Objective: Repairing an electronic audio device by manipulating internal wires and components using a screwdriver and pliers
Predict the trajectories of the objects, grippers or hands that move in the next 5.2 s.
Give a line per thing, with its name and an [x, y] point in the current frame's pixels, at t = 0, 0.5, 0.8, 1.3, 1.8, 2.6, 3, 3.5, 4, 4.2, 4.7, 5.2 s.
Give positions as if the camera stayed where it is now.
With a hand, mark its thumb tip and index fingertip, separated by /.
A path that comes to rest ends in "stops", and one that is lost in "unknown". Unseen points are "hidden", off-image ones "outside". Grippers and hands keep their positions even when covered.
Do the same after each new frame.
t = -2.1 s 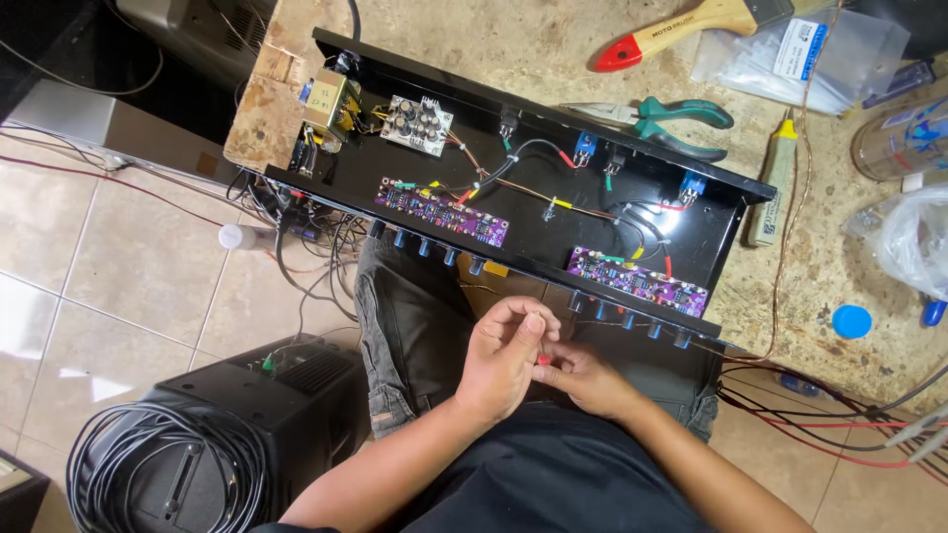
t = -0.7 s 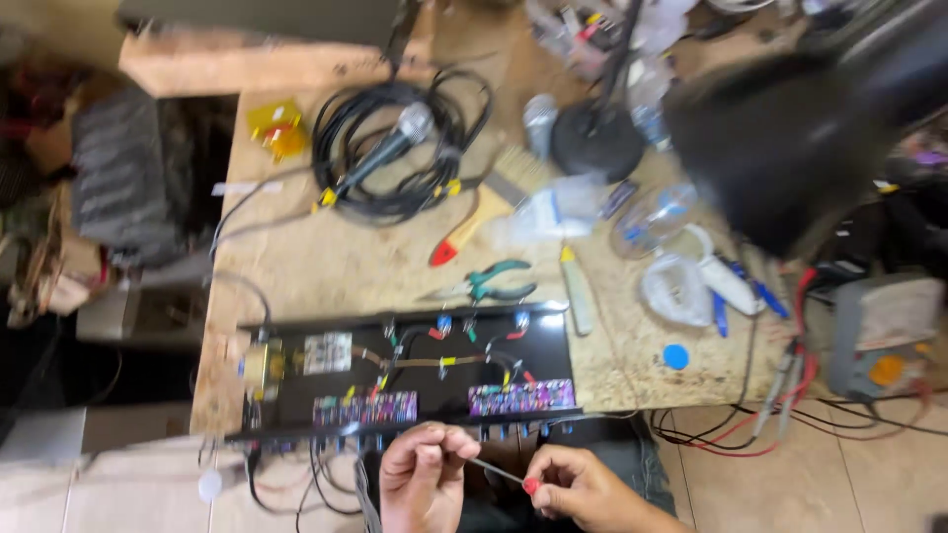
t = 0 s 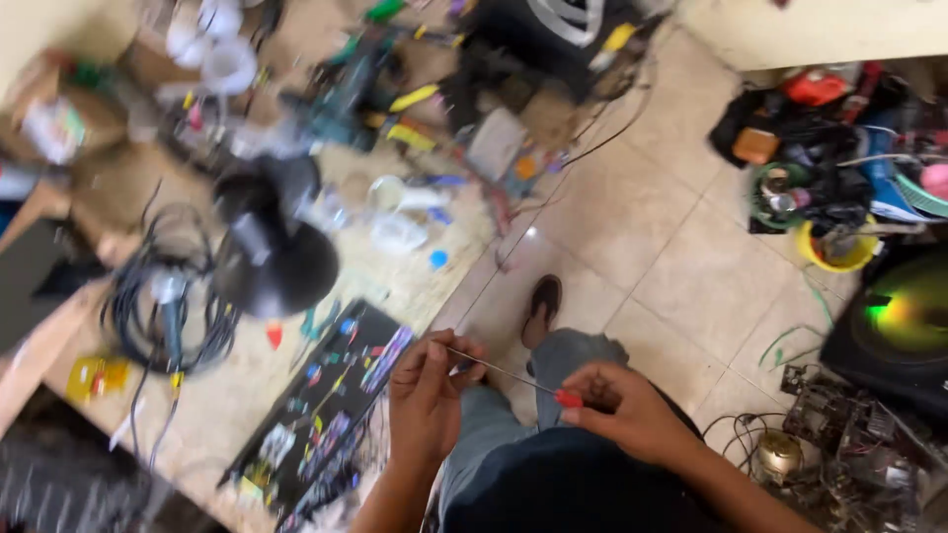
red and black screwdriver: [563, 397] outside outside outside outside outside outside outside outside outside outside outside
left hand: [436, 351]/[451, 337] outside outside outside outside outside outside outside outside outside outside outside
right hand: [565, 418]/[565, 392] outside outside outside outside outside outside outside outside outside outside outside

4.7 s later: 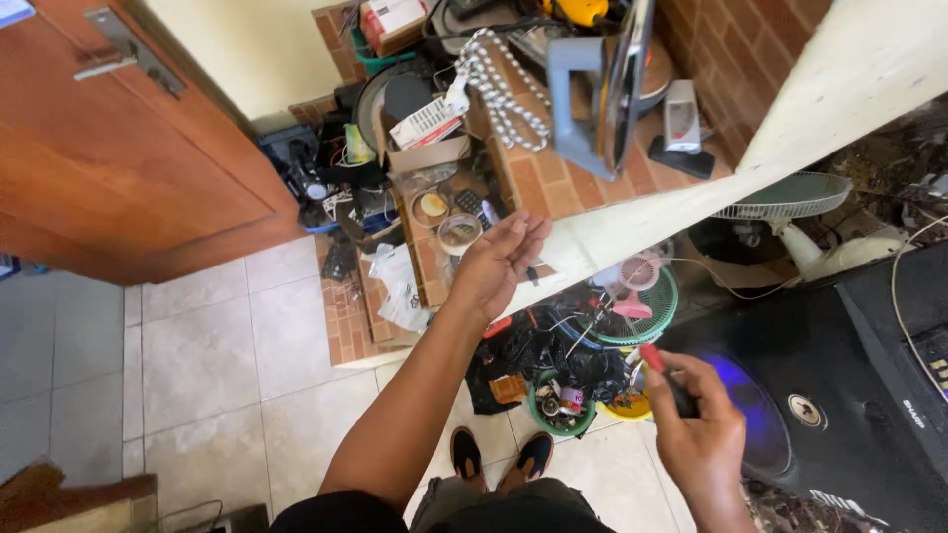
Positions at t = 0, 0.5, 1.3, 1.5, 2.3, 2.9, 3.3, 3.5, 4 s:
red and black screwdriver: [649, 355] [548, 404] outside outside outside outside outside outside outside
left hand: [523, 227]/[530, 215] [436, 300]/[447, 281] outside outside outside outside outside outside outside
right hand: [652, 375]/[659, 357] [556, 428]/[560, 408] outside outside outside outside outside outside outside

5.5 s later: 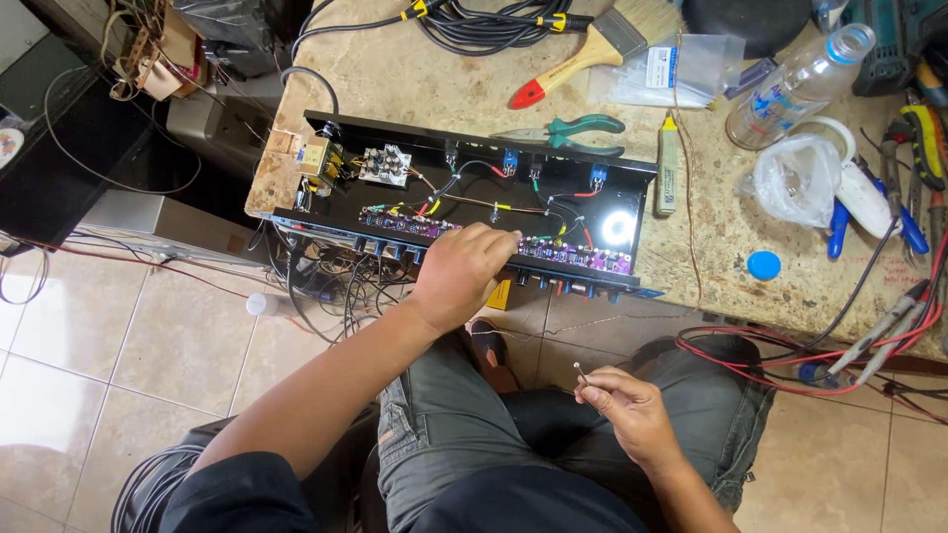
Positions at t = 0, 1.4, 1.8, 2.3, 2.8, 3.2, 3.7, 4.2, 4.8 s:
red and black screwdriver: [595, 389] [366, 141] [357, 140] [357, 136] [337, 115] [362, 128] [319, 130] [320, 144] [321, 145]
open black amplifier chassis with blue knob panel: [467, 207] [165, 44] [166, 41] [167, 36] [146, 33] [113, 35] [63, 34] [69, 40] [72, 37]
small metal screw: [576, 366] [190, 72] [181, 69] [182, 67] [160, 53] [202, 61] [162, 79] [159, 97] [157, 97]
left hand: [477, 264]/[513, 240] [200, 140]/[120, 87] [200, 141]/[123, 93] [204, 139]/[133, 108] [179, 131]/[91, 59] [118, 115]/[57, 77] [75, 122]/[32, 47] [90, 132]/[48, 51] [97, 135]/[55, 45]
right hand: [584, 394]/[580, 385] [388, 143]/[363, 146] [379, 144]/[351, 139] [382, 139]/[353, 136] [359, 116]/[332, 115] [370, 137]/[354, 121] [325, 141]/[312, 125] [324, 157]/[310, 141] [324, 157]/[307, 140]

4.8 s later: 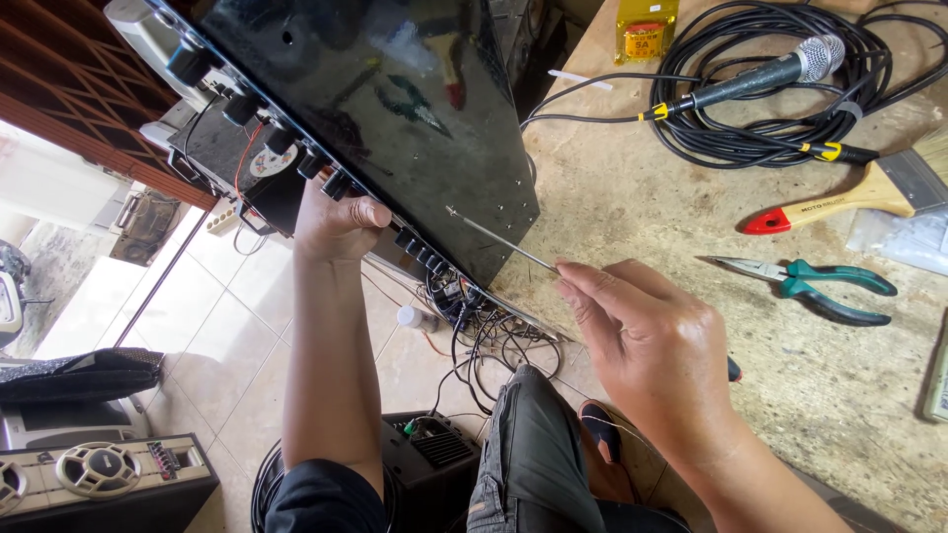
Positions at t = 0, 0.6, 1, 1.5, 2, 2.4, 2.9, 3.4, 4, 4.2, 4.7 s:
red and black screwdriver: [570, 277] [582, 245] [579, 246] [582, 249] [582, 238] [576, 239] [573, 235] [574, 236] [591, 254] [591, 256] [597, 250]
open black amplifier chassis with blue knob panel: [385, 126] [385, 126] [387, 123] [387, 122] [393, 121] [394, 123] [396, 122] [403, 122] [420, 131] [427, 127] [436, 133]
small metal screw: [452, 212] [454, 173] [450, 174] [448, 176] [449, 169] [437, 170] [431, 168] [434, 168] [442, 182] [443, 185] [449, 187]
left hand: [387, 215]/[380, 140] [383, 216]/[386, 147] [382, 225]/[389, 152] [366, 213]/[390, 132] [369, 210]/[386, 135] [372, 212]/[383, 129] [385, 229]/[368, 136] [391, 213]/[389, 144] [410, 225]/[396, 137] [401, 221]/[378, 112] [410, 224]/[393, 104]
right hand: [569, 288]/[559, 269] [585, 254]/[571, 231] [582, 254]/[568, 232] [588, 257]/[570, 236] [599, 244]/[571, 229] [584, 241]/[559, 229] [581, 238]/[558, 226] [585, 238]/[561, 231] [588, 263]/[572, 244] [586, 255]/[571, 248] [599, 250]/[577, 236]

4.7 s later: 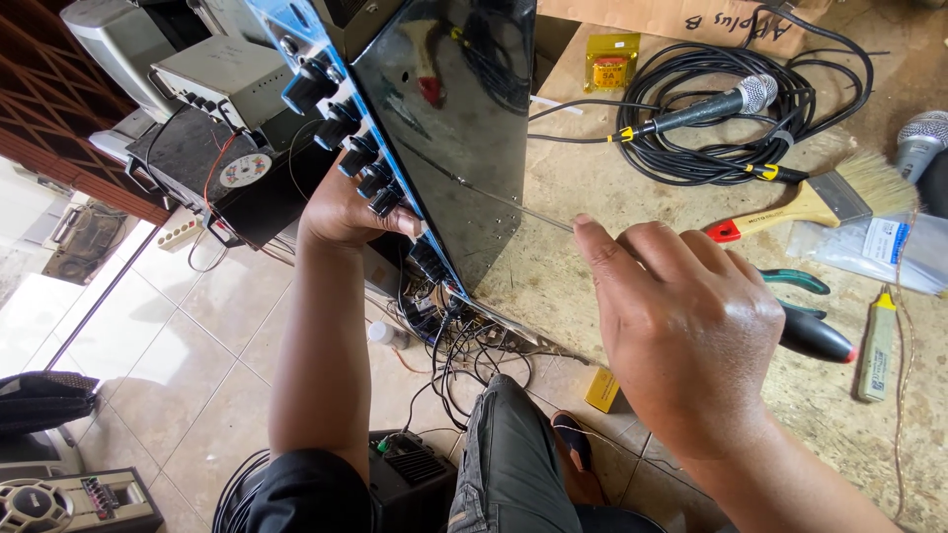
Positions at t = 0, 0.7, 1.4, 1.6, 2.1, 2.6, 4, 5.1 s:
red and black screwdriver: [600, 241] [605, 246] [604, 252] [607, 257] [612, 261] [619, 263] [628, 272] [653, 280]
open black amplifier chassis with blue knob panel: [437, 141] [446, 145] [455, 141] [458, 141] [465, 141] [471, 140] [479, 147] [512, 150]
small metal screw: [465, 184] [471, 187] [476, 190] [477, 191] [481, 190] [484, 192] [488, 195] hidden
left hand: [411, 226]/[395, 113] [417, 230]/[421, 159] [425, 230]/[432, 122] [429, 232]/[437, 120] [439, 235]/[444, 170] [440, 235]/[448, 154] [452, 245]/[440, 210] [478, 243]/[481, 205]
right hand: [601, 242]/[582, 229] [602, 243]/[592, 242] [601, 255]/[586, 249] [593, 260]/[589, 239] [614, 272]/[601, 265] [580, 260]/[596, 231] [631, 268]/[620, 277] [650, 295]/[615, 257]

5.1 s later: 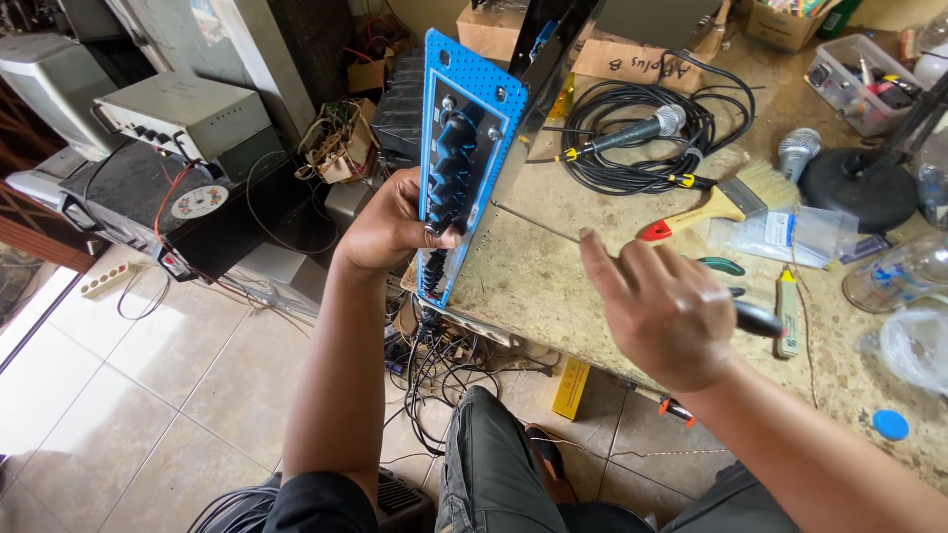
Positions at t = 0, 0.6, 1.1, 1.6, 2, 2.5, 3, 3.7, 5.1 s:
red and black screwdriver: [610, 259] [605, 262] [616, 265] [719, 379] outside outside outside outside outside
open black amplifier chassis with blue knob panel: [481, 163] [481, 161] [441, 155] [559, 194] [635, 325] [623, 318] [643, 310] stops
small clear plastic bag of screws: [918, 348] [918, 348] [918, 348] [918, 348] [918, 348] [918, 348] [918, 348] [911, 352] [848, 365]
left hand: [458, 242]/[459, 209] [453, 245]/[459, 205] [429, 242]/[421, 186] [509, 306]/[514, 266] [607, 390]/[614, 386] [630, 388]/[636, 377] [835, 338]/[915, 338] [888, 361]/[852, 350] [812, 329]/[796, 339]
right hand: [608, 273]/[578, 243] [599, 264]/[573, 253] [601, 268]/[583, 244] [700, 373]/[688, 358] outside outside outside outside outside

